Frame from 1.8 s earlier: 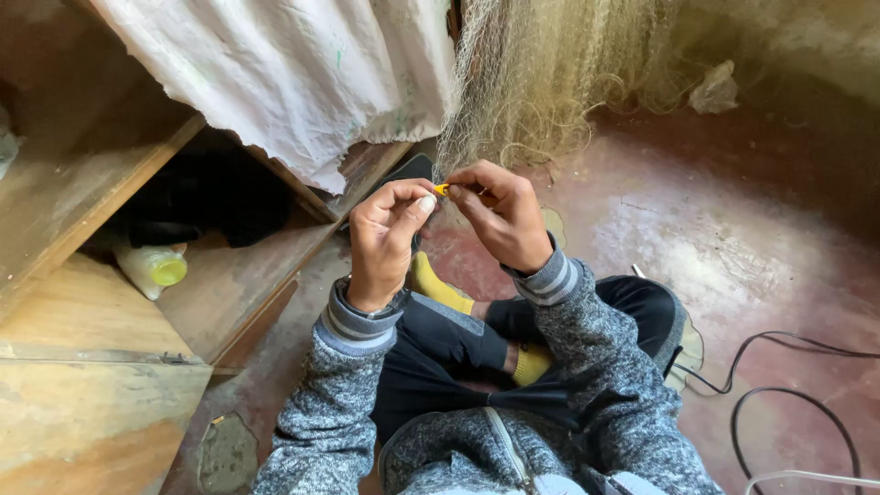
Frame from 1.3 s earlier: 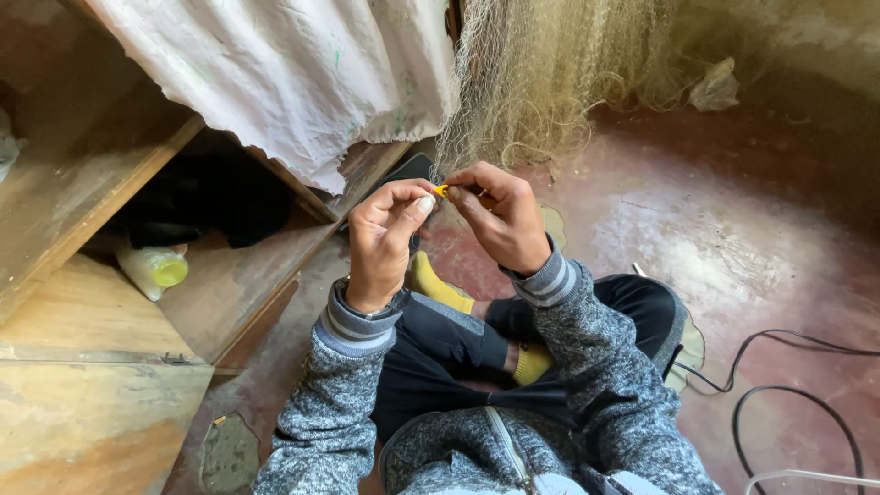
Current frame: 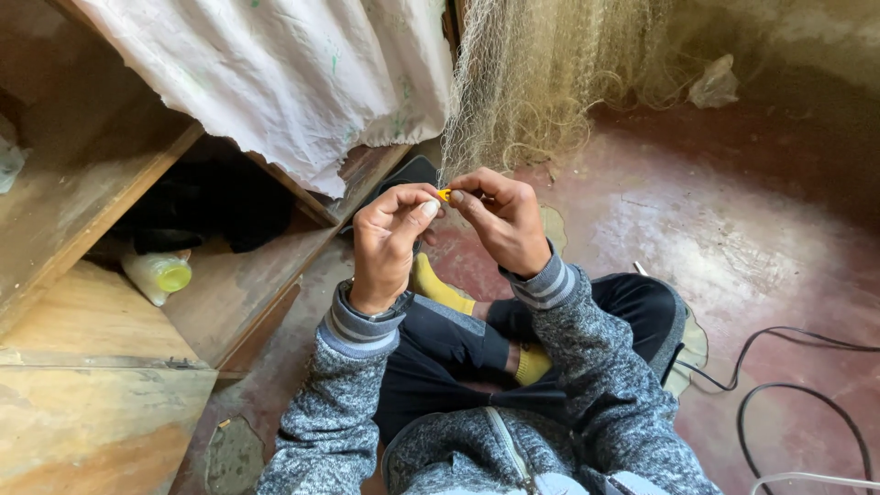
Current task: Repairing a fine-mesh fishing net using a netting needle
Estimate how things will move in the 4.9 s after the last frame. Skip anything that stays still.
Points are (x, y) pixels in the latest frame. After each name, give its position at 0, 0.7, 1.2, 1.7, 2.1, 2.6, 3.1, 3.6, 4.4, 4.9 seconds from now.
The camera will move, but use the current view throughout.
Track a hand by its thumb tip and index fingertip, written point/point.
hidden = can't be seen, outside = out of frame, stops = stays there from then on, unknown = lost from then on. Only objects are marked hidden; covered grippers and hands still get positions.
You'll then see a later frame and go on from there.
orange netting needle: (447, 195) (448, 194) (478, 196) (605, 245) (457, 198) (452, 199) (448, 201) (450, 204) (608, 266) (555, 223)
right hand: (453, 190)/(446, 189) (455, 190)/(451, 177) (481, 191)/(477, 190) (609, 241)/(595, 248) (462, 195)/(465, 191) (456, 192)/(453, 198) (455, 197)/(454, 203) (457, 200)/(455, 174) (596, 272)/(587, 271) (541, 218)/(536, 210)

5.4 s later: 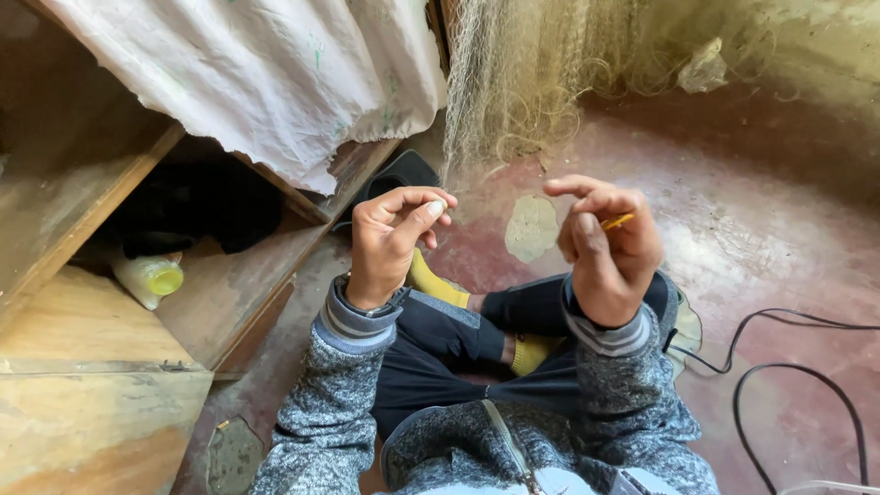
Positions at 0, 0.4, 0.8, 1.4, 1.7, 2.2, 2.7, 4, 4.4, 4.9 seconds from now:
orange netting needle: (613, 223) (525, 221) (505, 185) (538, 183) (589, 169) (603, 160) (573, 164) (539, 92) (529, 142) (529, 259)
fine-mesh fishing net: (517, 71) (515, 77) (518, 76) (522, 75) (529, 70) (513, 43) (508, 35) (512, 37) (509, 37) (508, 59)
left hand: (438, 202)/(446, 204) (442, 204)/(448, 207) (445, 208)/(451, 210) (435, 199)/(442, 203) (482, 168)/(496, 163) (540, 141)/(540, 136) (533, 121)/(537, 130) (486, 141)/(493, 138) (475, 148)/(483, 144) (476, 185)/(483, 184)
right hand: (589, 212)/(584, 214) (495, 216)/(499, 190) (507, 173)/(501, 176) (518, 172)/(515, 177) (554, 160)/(551, 168) (566, 162)/(562, 169) (538, 159)/(537, 169) (525, 77)/(523, 79) (519, 135)/(516, 136) (507, 248)/(507, 251)

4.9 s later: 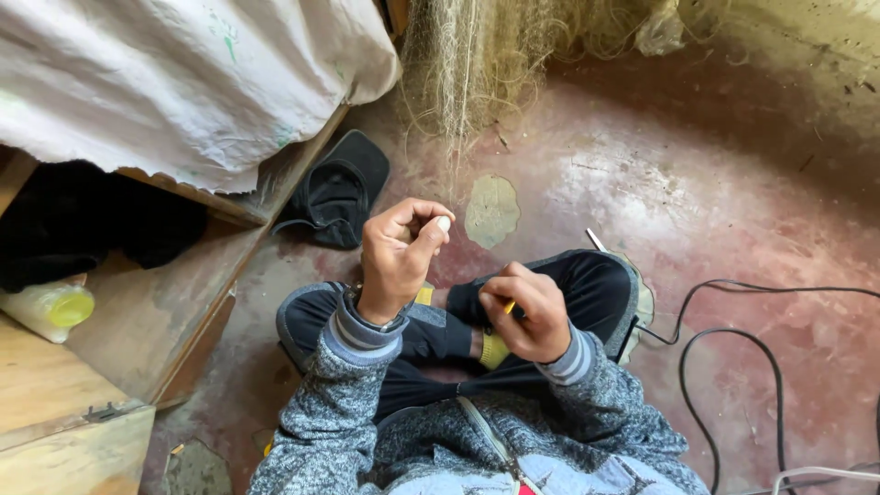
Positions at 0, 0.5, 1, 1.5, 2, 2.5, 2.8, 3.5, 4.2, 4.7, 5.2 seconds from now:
orange netting needle: (509, 307) (498, 313) (521, 318) (538, 318) (592, 293) (567, 231) (548, 220) (516, 201) (529, 257) (563, 292) (491, 261)
fine-mesh fishing net: (474, 66) (488, 69) (494, 71) (494, 78) (488, 83) (450, 90) (451, 92) (453, 93) (462, 102) (465, 108) (445, 115)
left hand: (443, 220)/(451, 218) (482, 243)/(500, 242) (477, 233)/(495, 240) (490, 221)/(487, 171) (471, 224)/(472, 217) (428, 236)/(435, 238) (425, 245)/(432, 249) (390, 228)/(398, 228) (388, 219)/(394, 220) (425, 229)/(431, 224) (372, 239)/(382, 233)
right hand: (484, 294)/(484, 297) (479, 305)/(476, 305) (498, 307)/(499, 312) (506, 313)/(509, 324) (546, 273)/(558, 292) (531, 201)/(546, 226) (520, 191)/(532, 218) (480, 193)/(478, 172) (493, 243)/(495, 242) (532, 274)/(521, 264) (459, 256)/(454, 257)

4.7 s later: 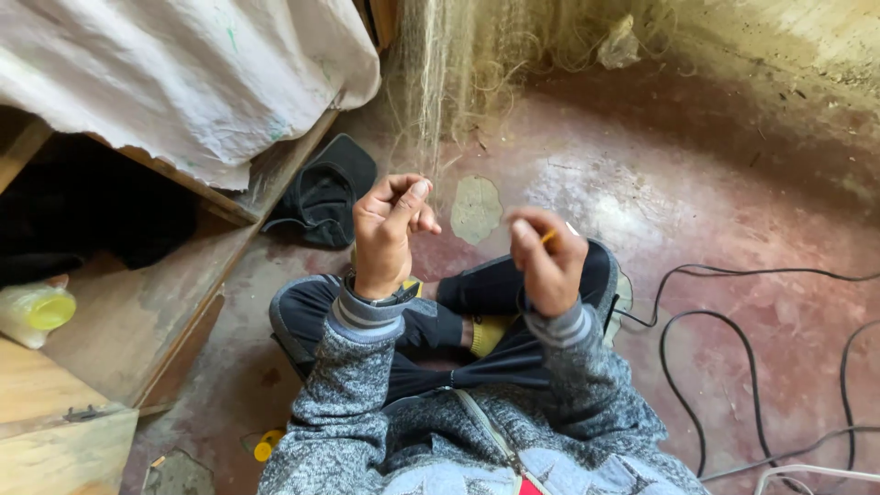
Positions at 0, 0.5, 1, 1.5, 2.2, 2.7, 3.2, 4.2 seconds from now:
orange netting needle: (547, 237) (481, 216) (493, 222) (538, 230) (567, 241) (540, 277) (573, 318) (579, 281)
fine-mesh fishing net: (454, 71) (436, 79) (443, 77) (449, 105) (458, 110) (496, 134) (511, 150) (425, 121)
left hand: (420, 185)/(425, 183) (372, 193)/(381, 189) (382, 199)/(378, 213) (408, 191)/(435, 207) (380, 253)/(398, 253) (406, 246)/(400, 233) (524, 182)/(522, 176) (324, 231)/(415, 182)
right hand: (519, 222)/(508, 215) (451, 212)/(447, 215) (461, 213)/(459, 214) (498, 222)/(492, 224) (551, 218)/(550, 208) (523, 277)/(512, 261) (555, 334)/(545, 266) (566, 277)/(550, 253)

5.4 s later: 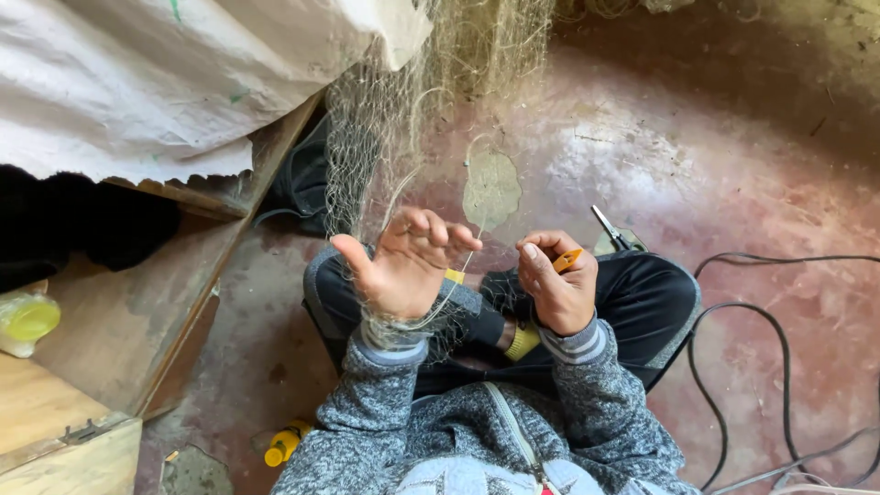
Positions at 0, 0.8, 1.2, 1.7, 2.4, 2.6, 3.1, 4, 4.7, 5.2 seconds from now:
orange netting needle: (565, 261) (576, 265) (583, 275) (601, 297) (476, 198) (471, 198) (472, 217) (444, 240) (466, 306) (481, 350)
fine-mesh fishing net: (429, 117) (437, 115) (433, 119) (420, 124) (404, 120) (399, 121) (392, 129) (387, 112) (398, 137) (411, 132)
left hand: (331, 243)/(422, 221) (315, 279)/(425, 268) (331, 285)/(434, 281) (318, 295)/(424, 292) (316, 317)/(412, 297) (314, 317)/(410, 297) (312, 334)/(411, 307) (303, 335)/(409, 309) (382, 352)/(432, 342) (423, 333)/(430, 334)
right hand: (529, 246)/(522, 245) (541, 246)/(534, 245) (544, 255)/(542, 244) (626, 288)/(576, 249) (496, 196)/(475, 191) (498, 198)/(474, 193) (499, 216)/(474, 207) (448, 239)/(430, 198) outside (512, 353)/(484, 340)

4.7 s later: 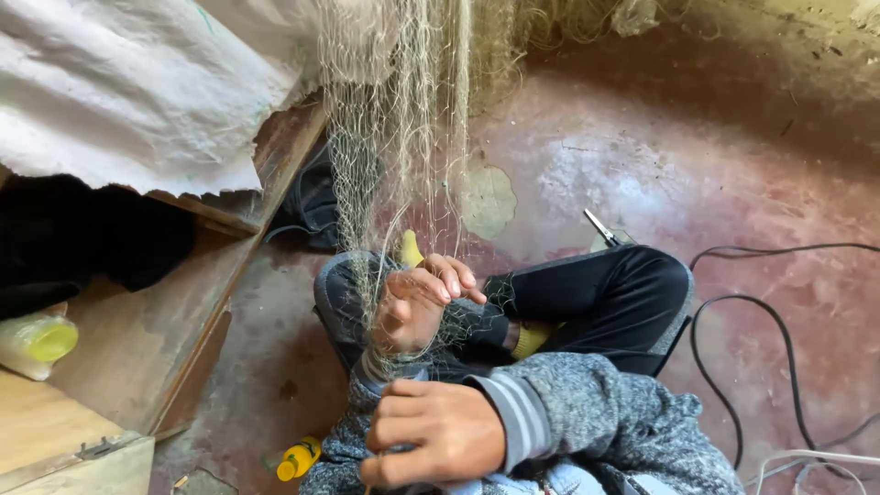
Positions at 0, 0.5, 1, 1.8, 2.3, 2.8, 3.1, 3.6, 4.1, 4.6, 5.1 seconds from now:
orange netting needle: (476, 258) (492, 298) (494, 236) (532, 280) (563, 275) (533, 311) (537, 326) (516, 355) (618, 321) (615, 184) (619, 196)
fine-mesh fishing net: (410, 117) (419, 120) (419, 116) (420, 114) (414, 126) (412, 142) (414, 144) (419, 142) (417, 139) (417, 140) (423, 108)
left hand: (403, 309)/(447, 300) (438, 301)/(444, 303) (442, 302)/(450, 304) (435, 295)/(449, 298) (412, 301)/(441, 302) (405, 303)/(433, 304) (400, 304)/(434, 308) (405, 303)/(439, 306) (415, 297)/(427, 310) (427, 293)/(431, 308) (437, 220)/(449, 210)
right hand: (392, 480)/(364, 474) (520, 300)/(494, 288) (503, 240)/(500, 211) (530, 270)/(514, 260) (517, 262)/(518, 219) (492, 286)/(475, 286) (501, 302)/(478, 294) (490, 321)/(465, 323) (564, 316)/(539, 309) (552, 184)/(540, 164) (551, 191)/(538, 177)

